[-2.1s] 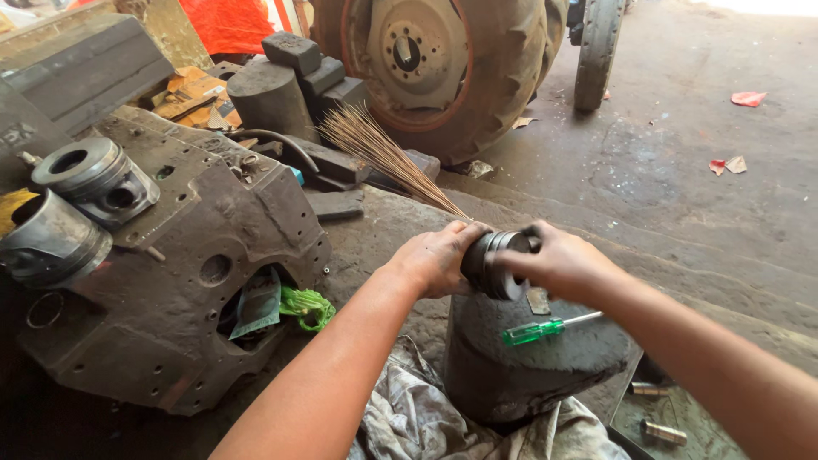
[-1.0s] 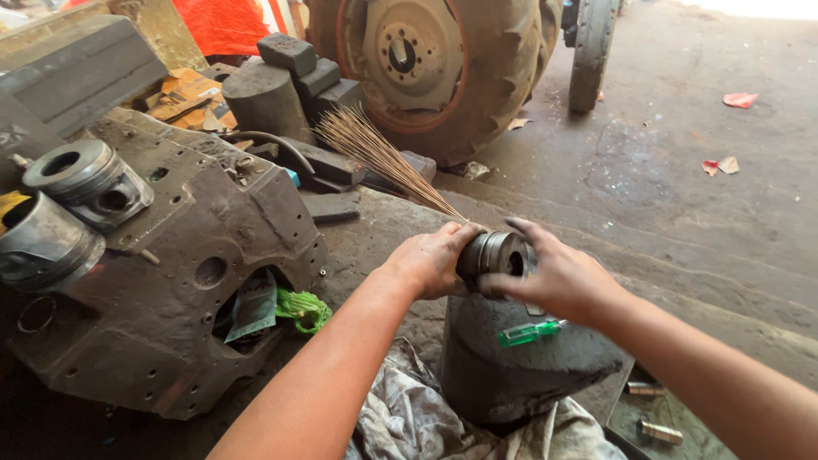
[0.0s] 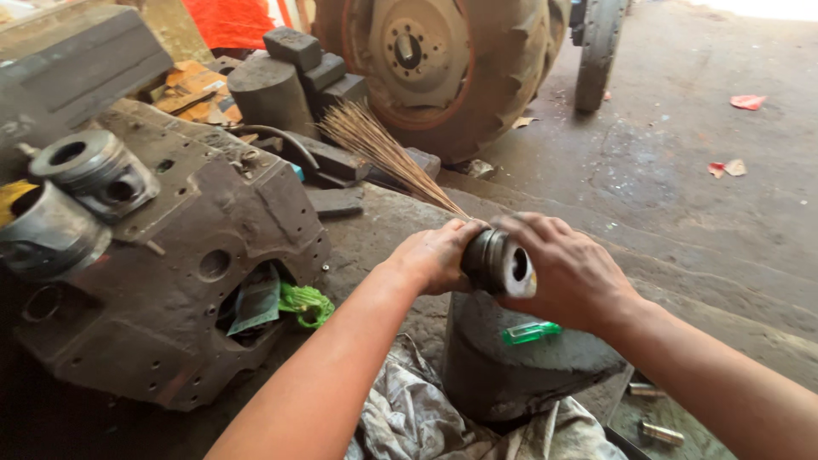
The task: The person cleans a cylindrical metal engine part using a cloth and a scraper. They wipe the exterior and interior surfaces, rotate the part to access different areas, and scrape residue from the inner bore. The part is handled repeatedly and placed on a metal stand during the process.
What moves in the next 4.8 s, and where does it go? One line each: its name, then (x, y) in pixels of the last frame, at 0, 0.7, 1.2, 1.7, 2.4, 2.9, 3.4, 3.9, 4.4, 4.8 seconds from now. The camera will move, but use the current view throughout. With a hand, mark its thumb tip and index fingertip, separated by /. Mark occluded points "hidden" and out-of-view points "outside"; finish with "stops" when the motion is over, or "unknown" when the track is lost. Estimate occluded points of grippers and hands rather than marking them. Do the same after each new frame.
grooved metal piston: (500, 262) (502, 261) (502, 257) (497, 255) (490, 259) (493, 258) (518, 221) (497, 259) stops
left hand: (476, 290)/(485, 228) (479, 289)/(491, 229) (476, 290)/(488, 228) (473, 288)/(482, 233) (476, 289)/(483, 227) (478, 292)/(483, 228) (520, 270)/(505, 212) (479, 276)/(455, 230) (499, 265)/(475, 210) (522, 294)/(509, 219)
right hand: (492, 299)/(502, 212) (495, 275)/(525, 242) (494, 290)/(517, 222) (495, 265)/(524, 236) (487, 304)/(503, 219) (492, 301)/(508, 222) (510, 253)/(527, 174) (572, 252)/(583, 242) (568, 260)/(572, 253) (563, 266)/(565, 256)

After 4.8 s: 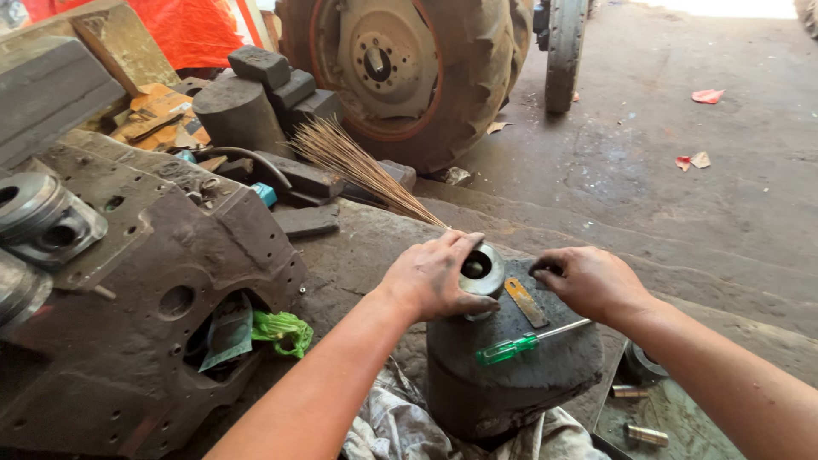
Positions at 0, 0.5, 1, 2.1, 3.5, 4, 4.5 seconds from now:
flat rusty yellow scraper blade: (525, 302) (523, 297) (544, 225) (546, 208) (506, 238) (487, 255) (495, 249)
left hand: (495, 310)/(478, 233) (486, 297)/(462, 233) (477, 291)/(453, 233) (400, 238)/(379, 193) (485, 308)/(463, 232) (488, 304)/(462, 232) (500, 286)/(457, 218)
right hand: (536, 276)/(537, 266) (523, 308)/(543, 291) (557, 244)/(542, 222) (547, 216)/(537, 219) (500, 254)/(496, 234) (493, 259)/(490, 238) (498, 253)/(495, 237)

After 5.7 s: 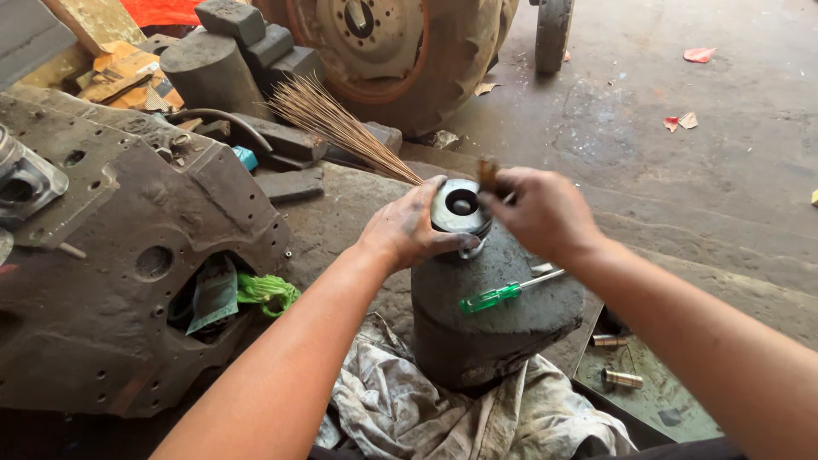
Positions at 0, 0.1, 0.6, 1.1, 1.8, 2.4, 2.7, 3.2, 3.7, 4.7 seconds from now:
flat rusty yellow scraper blade: (487, 183) (485, 189) (493, 186) (505, 174) (505, 191) (503, 195) (514, 182) (500, 195) (506, 186) (501, 197)
left hand: (469, 245)/(438, 175) (470, 247)/(439, 171) (468, 245)/(465, 171) (494, 250)/(455, 180) (487, 244)/(477, 167) (487, 246)/(472, 164) (489, 244)/(472, 161) (479, 250)/(460, 163) (481, 250)/(465, 161) (479, 250)/(469, 162)
right hand: (480, 204)/(479, 188) (482, 201)/(482, 182) (492, 203)/(485, 190) (495, 200)/(487, 188) (502, 203)/(495, 186) (499, 206)/(496, 187) stops

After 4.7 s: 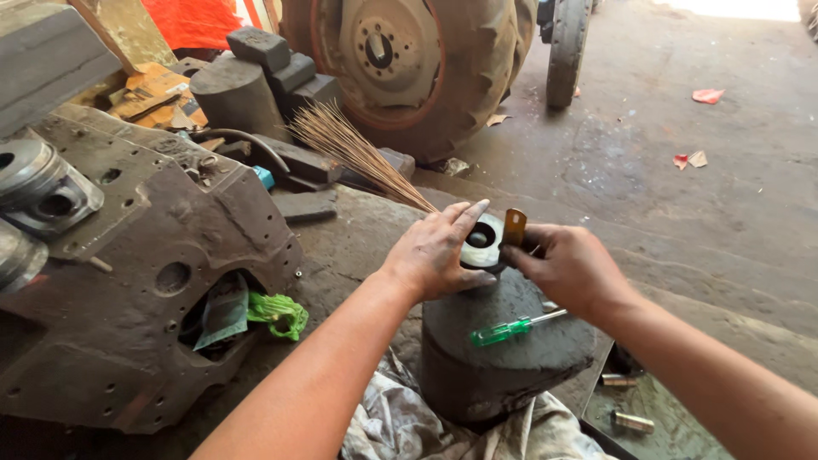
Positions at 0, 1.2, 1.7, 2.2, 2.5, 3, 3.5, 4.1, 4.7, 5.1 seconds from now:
flat rusty yellow scraper blade: (513, 234) (530, 215) (524, 215) (511, 223) (524, 214) (511, 222) (530, 218) (510, 221) (508, 222) (514, 214)
left hand: (489, 285)/(482, 198) (491, 279)/(466, 203) (494, 278)/(468, 201) (487, 279)/(466, 203) (489, 275)/(467, 204) (486, 277)/(464, 202) (486, 277)/(465, 206) (497, 270)/(468, 206) (499, 271)/(468, 203) (494, 269)/(463, 202)
right hand: (514, 245)/(510, 228) (521, 236)/(518, 227) (517, 233)/(512, 226) (509, 236)/(506, 224) (512, 234)/(509, 222) (512, 233)/(510, 220) (523, 230)/(520, 221) (505, 241)/(500, 223) stops

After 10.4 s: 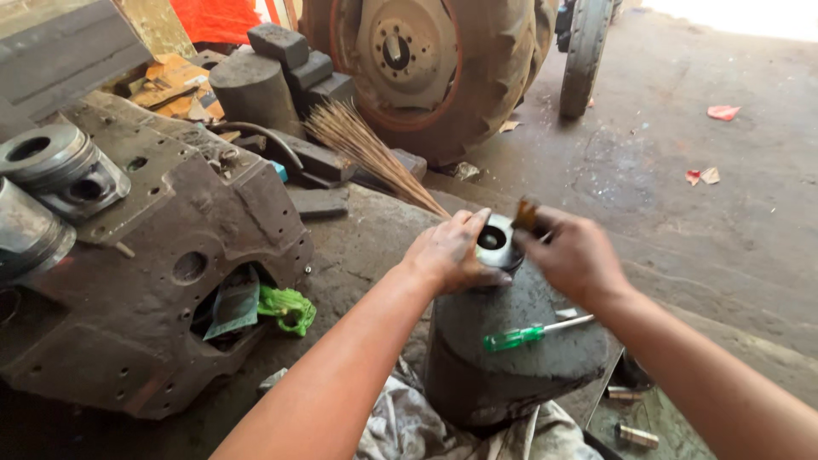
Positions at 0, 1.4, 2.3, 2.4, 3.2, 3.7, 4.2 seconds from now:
flat rusty yellow scraper blade: (523, 221) (530, 232) (535, 229) (540, 236) (529, 226) (535, 230) (540, 237)
left hand: (509, 284)/(483, 206) (519, 273)/(505, 205) (500, 299)/(491, 217) (505, 291)/(491, 212) (497, 293)/(494, 210) stops
right hand: (518, 237)/(521, 224) (527, 246)/(526, 230) (527, 252)/(526, 234) (533, 247)/(532, 237) (519, 250)/(518, 234) (519, 250)/(519, 235) (531, 248)/(533, 235)

